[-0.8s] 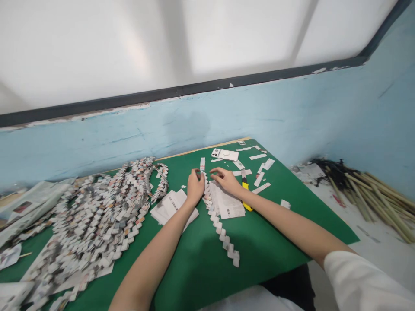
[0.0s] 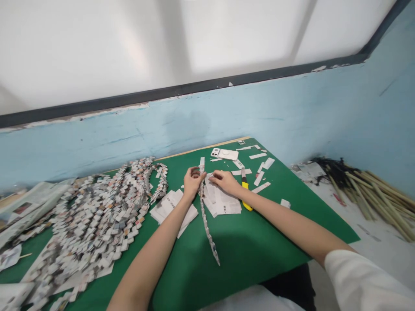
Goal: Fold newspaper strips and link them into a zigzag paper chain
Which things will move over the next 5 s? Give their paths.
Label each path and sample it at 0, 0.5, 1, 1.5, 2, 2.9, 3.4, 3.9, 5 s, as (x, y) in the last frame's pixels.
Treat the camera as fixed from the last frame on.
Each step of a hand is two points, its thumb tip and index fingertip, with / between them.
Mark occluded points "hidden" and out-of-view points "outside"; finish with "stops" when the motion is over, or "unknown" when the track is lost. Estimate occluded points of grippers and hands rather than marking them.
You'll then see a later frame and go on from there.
zigzag paper chain: (207, 227) (203, 219) (202, 222) stops
left hand: (206, 173)/(199, 169) (202, 171)/(198, 164) (206, 175)/(205, 170) (207, 176)/(206, 171) (208, 178)/(208, 173) (209, 179)/(208, 174) stops
right hand: (209, 178)/(214, 183) (212, 176)/(215, 180) (212, 176)/(210, 179) (212, 177)/(211, 180) (212, 176)/(212, 175) (212, 176)/(213, 176) (213, 178)/(216, 179) (216, 170)/(218, 177) (216, 173)/(215, 178)

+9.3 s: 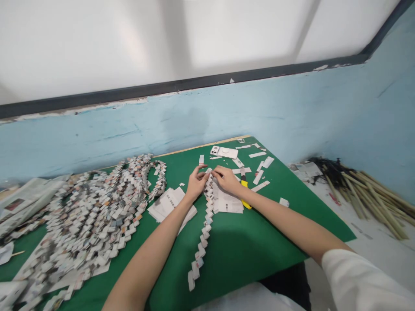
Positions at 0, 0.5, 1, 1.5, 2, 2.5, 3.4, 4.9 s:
zigzag paper chain: (207, 225) (206, 224) (202, 224) stops
newspaper piece: (230, 200) (230, 200) (230, 200) (230, 200) (231, 197) (231, 197) (227, 158) (213, 169)
left hand: (211, 173)/(207, 167) (211, 175)/(206, 176) (209, 175)/(205, 175) (209, 172)/(205, 171) (206, 170)/(202, 170) (206, 170)/(201, 170) (203, 170)/(202, 169) (209, 172)/(210, 174)
right hand: (212, 172)/(214, 179) (211, 172)/(214, 175) (211, 173)/(208, 170) (214, 171)/(211, 167) (227, 190)/(225, 182) (225, 188)/(227, 182) (233, 151)/(236, 153) (223, 163)/(219, 162)

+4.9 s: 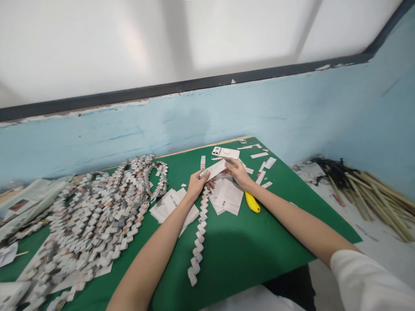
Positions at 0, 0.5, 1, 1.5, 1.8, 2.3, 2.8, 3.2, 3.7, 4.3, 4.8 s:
left hand: (211, 173)/(212, 175) (210, 171)/(214, 180) (211, 171)/(215, 184) (207, 169)/(213, 182) (207, 169)/(213, 181) (212, 172)/(212, 175) (208, 170)/(209, 170) (208, 171)/(208, 169) (210, 177)/(209, 176) (216, 178)/(217, 183) (216, 177)/(216, 182)
right hand: (225, 163)/(221, 162) (224, 163)/(222, 169) (222, 164)/(231, 172) (222, 166)/(229, 172) (221, 166)/(234, 171) (223, 163)/(225, 170) (223, 165)/(223, 166) (223, 166)/(222, 167) (227, 165)/(225, 164) (222, 171)/(220, 172) (220, 167)/(220, 173)

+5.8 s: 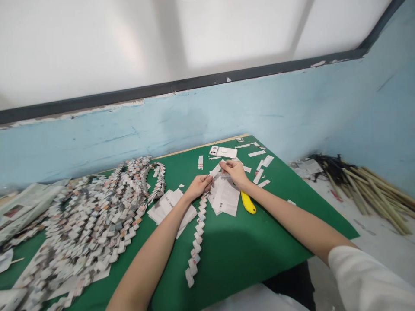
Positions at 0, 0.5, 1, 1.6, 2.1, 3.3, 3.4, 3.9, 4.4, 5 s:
left hand: (213, 176)/(213, 184) (213, 177)/(213, 186) (214, 177)/(214, 187) (213, 176)/(214, 174) (209, 172)/(210, 175) (208, 173)/(209, 171) (208, 174)/(209, 173) (219, 175)/(220, 184) (217, 174)/(219, 182) (216, 174)/(218, 185)
right hand: (219, 163)/(224, 171) (227, 156)/(227, 163) (216, 168)/(224, 175) (220, 165)/(218, 165) (218, 168)/(219, 172) (224, 165)/(222, 166) (224, 165)/(223, 166) (222, 170)/(220, 173) (217, 165)/(215, 173) (216, 167)/(217, 176)

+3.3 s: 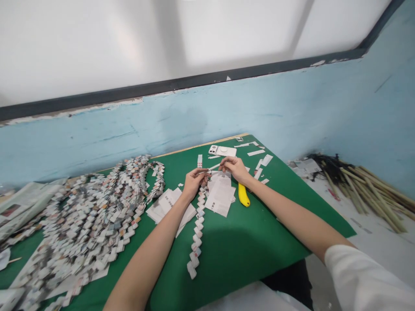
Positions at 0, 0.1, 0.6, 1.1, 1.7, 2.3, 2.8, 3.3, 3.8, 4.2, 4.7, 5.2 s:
newspaper piece: (213, 168) (214, 169) (218, 176) (216, 172) (217, 172) (219, 168) (217, 165) (218, 167) (212, 173) (211, 175) stops
left hand: (207, 172)/(208, 170) (207, 174)/(208, 173) (218, 174)/(219, 183) (216, 173)/(218, 181) (215, 173)/(217, 184) (217, 176)/(219, 183) (219, 177)/(218, 185) (217, 177)/(216, 185) (214, 175)/(213, 184) (211, 175)/(207, 185) (212, 176)/(212, 185) (214, 175)/(214, 184)
right hand: (223, 164)/(221, 165) (223, 164)/(222, 165) (221, 169)/(219, 172) (216, 164)/(214, 172) (215, 166)/(216, 175) (216, 165)/(216, 174) (214, 168)/(213, 174) (223, 158)/(218, 166) (217, 172)/(208, 168) (216, 173)/(211, 174) (216, 174)/(205, 170) (216, 176)/(205, 170)

